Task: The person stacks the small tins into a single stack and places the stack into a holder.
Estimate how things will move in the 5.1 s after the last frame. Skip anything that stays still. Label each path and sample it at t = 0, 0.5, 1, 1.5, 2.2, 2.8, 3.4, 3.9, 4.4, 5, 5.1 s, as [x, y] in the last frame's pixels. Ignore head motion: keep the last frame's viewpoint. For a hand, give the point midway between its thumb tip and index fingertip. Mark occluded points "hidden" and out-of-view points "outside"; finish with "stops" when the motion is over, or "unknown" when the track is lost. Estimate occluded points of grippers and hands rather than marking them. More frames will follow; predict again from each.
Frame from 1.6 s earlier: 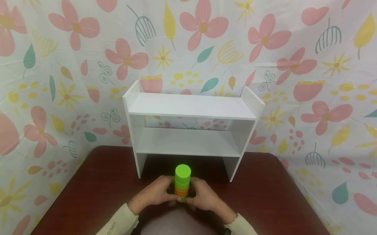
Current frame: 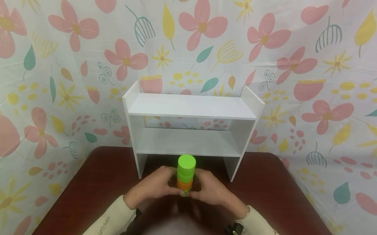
stack of green and orange tins: [186, 174] [187, 169] [189, 164] [189, 157] [190, 148] [191, 137] [193, 125] [194, 112] [195, 100] [195, 89] [196, 88]
left hand: [192, 186] [194, 182] [195, 177] [195, 170] [195, 163] [196, 153] [199, 142] [197, 131] [197, 121] [199, 110] [199, 108]
right hand: [191, 187] [192, 182] [194, 177] [194, 171] [196, 163] [197, 154] [199, 143] [199, 132] [199, 121] [202, 109] [202, 108]

